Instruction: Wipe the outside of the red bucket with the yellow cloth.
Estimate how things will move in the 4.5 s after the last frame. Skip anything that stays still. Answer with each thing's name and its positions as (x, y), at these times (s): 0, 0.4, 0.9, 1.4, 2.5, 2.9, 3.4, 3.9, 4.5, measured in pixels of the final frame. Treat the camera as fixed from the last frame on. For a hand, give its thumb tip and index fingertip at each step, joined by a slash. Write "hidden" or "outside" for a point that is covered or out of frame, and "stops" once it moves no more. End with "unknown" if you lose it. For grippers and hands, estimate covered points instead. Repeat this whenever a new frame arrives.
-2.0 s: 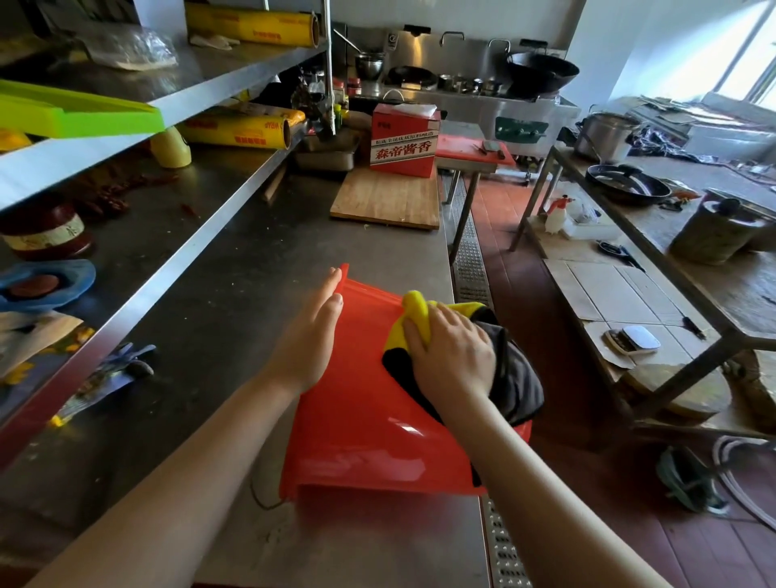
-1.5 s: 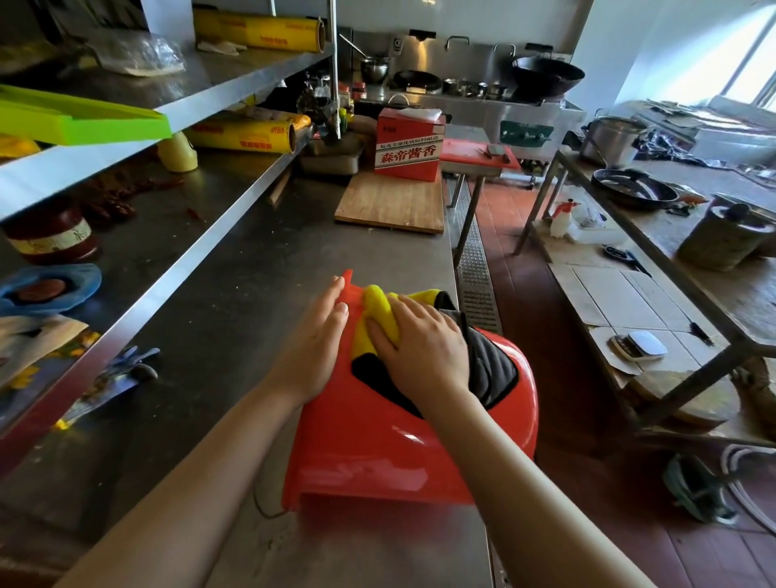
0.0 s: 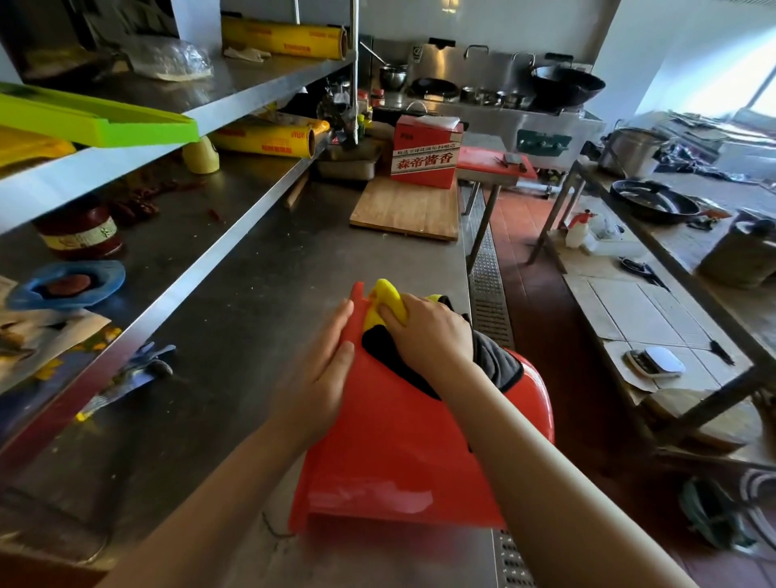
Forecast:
red plastic bucket: (412, 424) (419, 423) (427, 434) (420, 421) (410, 409) (417, 395) (415, 398) (405, 415) (419, 413)
yellow cloth with black trim: (430, 339) (485, 356) (531, 378) (532, 388) (422, 340) (497, 354) (497, 358) (419, 330) (492, 364)
left hand: (349, 340)/(350, 299) (349, 351)/(351, 308) (361, 324)/(363, 299) (354, 325)/(347, 293) (337, 370)/(333, 327) (343, 380)/(340, 341) (348, 324)/(359, 306) (341, 341)/(342, 309) (341, 365)/(347, 336)
right hand: (381, 301)/(398, 315) (471, 327)/(486, 342) (519, 353)/(529, 366) (535, 359)/(542, 379) (367, 321)/(381, 304) (486, 330)/(499, 343) (487, 331)/(498, 342) (354, 297)/(371, 308) (482, 337)/(494, 350)

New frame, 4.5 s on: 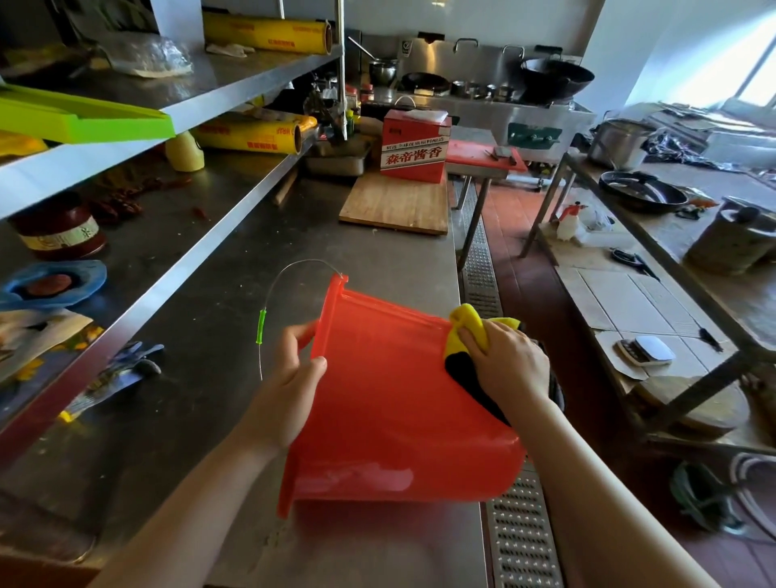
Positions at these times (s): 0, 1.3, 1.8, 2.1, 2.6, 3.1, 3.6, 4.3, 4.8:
red plastic bucket: (400, 402) (380, 410) (387, 404) (392, 403) (354, 396) (302, 388) (289, 381) (292, 372) (306, 364)
yellow cloth with black trim: (475, 354) (404, 316) (445, 336) (490, 356) (486, 386) (434, 376) (433, 380) (425, 419) (427, 379)
left hand: (321, 357)/(328, 329) (328, 323)/(322, 287) (329, 326)/(322, 287) (327, 329)/(321, 290) (278, 325)/(279, 286) (224, 326)/(215, 286) (397, 362)/(392, 322) (428, 354)/(418, 327) (421, 351)/(412, 332)
right hand: (464, 327)/(477, 340) (343, 285)/(360, 296) (420, 307)/(439, 323) (485, 332)/(493, 344) (485, 346)/(478, 361) (440, 339)/(438, 351) (443, 339)/(439, 340) (429, 397)/(420, 386) (431, 358)/(427, 345)

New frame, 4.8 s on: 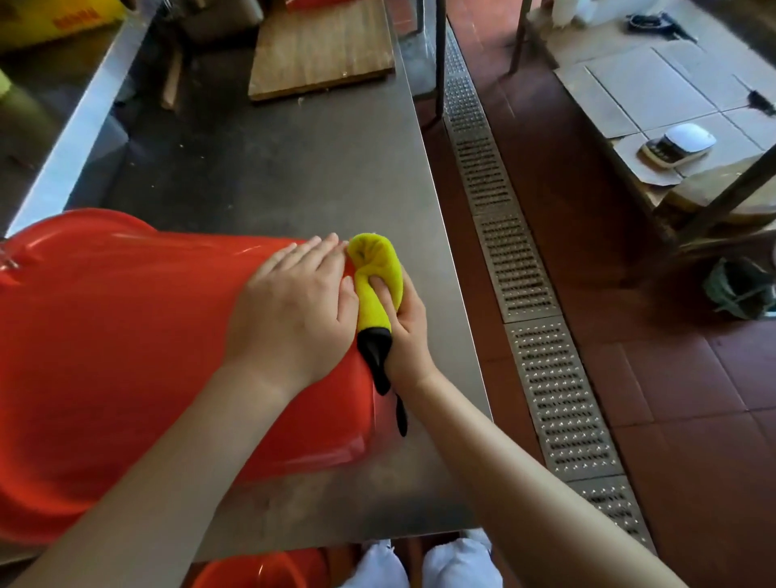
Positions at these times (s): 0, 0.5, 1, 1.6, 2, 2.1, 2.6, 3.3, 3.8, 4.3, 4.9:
red plastic bucket: (170, 358) (178, 356) (179, 360) (174, 367) (164, 370) (157, 373) (145, 374) (145, 389) (150, 390) (173, 378) (166, 375)
yellow cloth with black trim: (376, 303) (376, 279) (385, 325) (398, 378) (398, 431) (398, 436) (392, 443) (387, 315) (383, 309) (385, 386) (384, 295)
left hand: (343, 278)/(335, 247) (342, 279)/(337, 245) (341, 281)/(335, 243) (341, 283)/(337, 245) (346, 293)/(342, 255) (346, 294)/(341, 254) (346, 291)/(342, 252) (348, 305)/(342, 266) (346, 300)/(340, 258) stops
right hand: (370, 277)/(368, 254) (354, 244)/(349, 233) (366, 280)/(357, 292) (401, 350)/(390, 360) (405, 409)/(398, 422) (403, 409)/(396, 424) (403, 396)/(389, 419) (372, 265)/(373, 284) (374, 288)/(377, 293) (376, 353)/(369, 348) (369, 284)/(372, 281)

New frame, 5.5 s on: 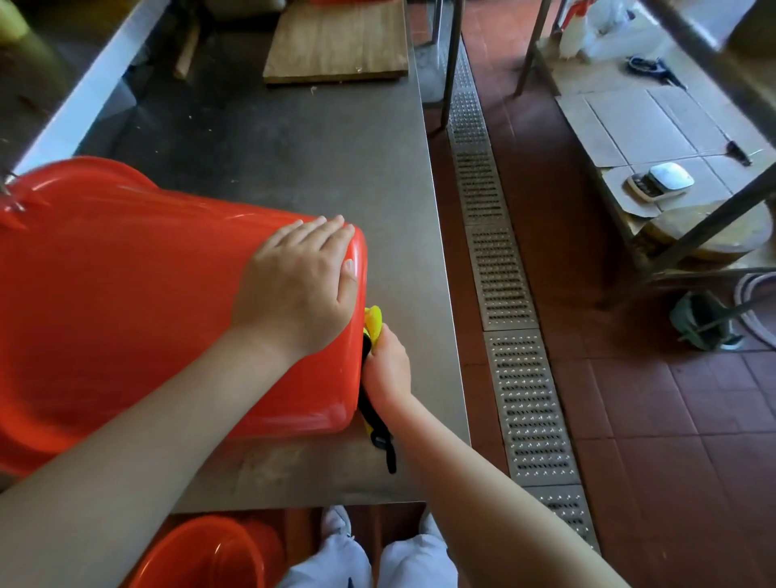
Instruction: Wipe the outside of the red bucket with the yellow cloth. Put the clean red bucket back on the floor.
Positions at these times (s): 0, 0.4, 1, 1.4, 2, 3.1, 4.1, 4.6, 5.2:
red plastic bucket: (164, 315) (150, 323) (146, 326) (146, 322) (142, 322) (171, 292) (130, 256) (200, 261) (208, 269)
yellow cloth with black trim: (370, 358) (400, 417) (407, 405) (411, 407) stops
left hand: (343, 260)/(340, 227) (343, 265)/(338, 232) (344, 261)/(341, 230) (344, 260)/(343, 227) (336, 245)/(357, 222) (40, 220)/outside (207, 221)/(173, 141) (289, 276)/(289, 229) (150, 215)/(168, 183)
right hand: (365, 315)/(356, 340) (380, 370)/(384, 375) (373, 421)/(376, 379) (389, 409)/(406, 366) (411, 332)/(420, 311) (217, 258)/(241, 198) (326, 262)/(335, 230) (297, 162)/(358, 111) (340, 201)/(376, 141)

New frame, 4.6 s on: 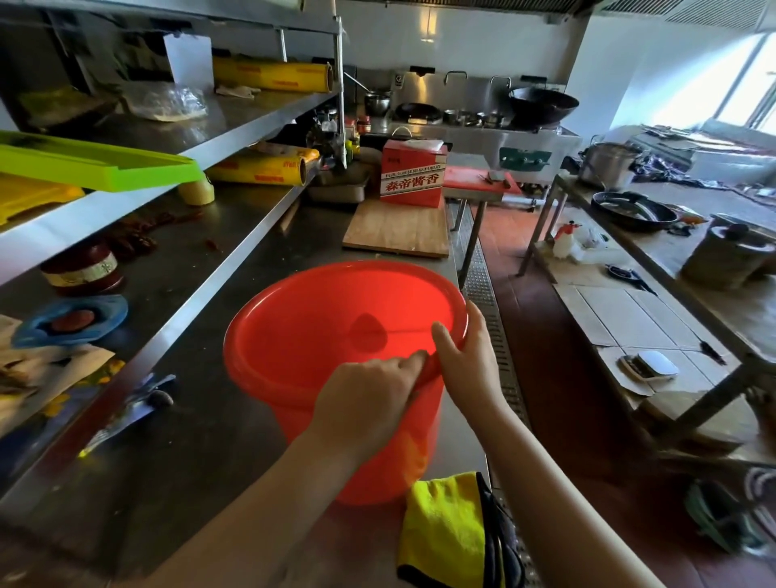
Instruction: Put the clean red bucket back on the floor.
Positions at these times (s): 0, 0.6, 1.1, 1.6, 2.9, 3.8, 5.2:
red plastic bucket: (354, 370) (358, 376) (358, 377) (327, 395) outside outside outside
left hand: (414, 389)/(421, 360) (360, 340)/(351, 321) (263, 364)/(248, 313) (231, 383)/(222, 326) outside outside outside
right hand: (432, 322)/(461, 298) (449, 347)/(469, 315) (455, 368)/(480, 325) (437, 417)/(462, 358) outside outside outside

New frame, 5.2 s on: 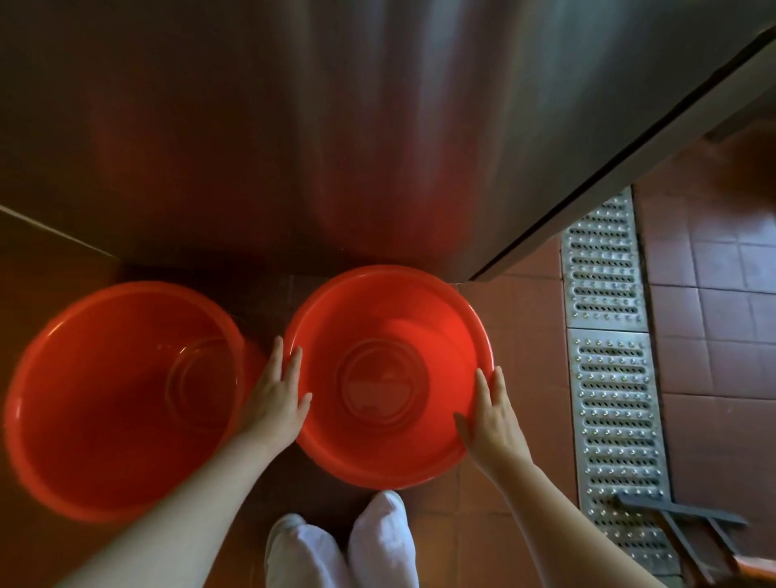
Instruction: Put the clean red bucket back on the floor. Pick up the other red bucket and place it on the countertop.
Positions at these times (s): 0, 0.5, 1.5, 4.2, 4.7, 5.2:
red plastic bucket: (388, 376) (389, 367) (410, 370) stops
red plastic bucket: (131, 398) (131, 398) (131, 398) outside outside hidden
left hand: (311, 388)/(294, 341) (295, 382)/(298, 328) (172, 425)/(155, 373) outside unknown
right hand: (457, 411)/(484, 368) (474, 412)/(483, 371) (326, 416)/(346, 361) (55, 419)/(83, 301) unknown

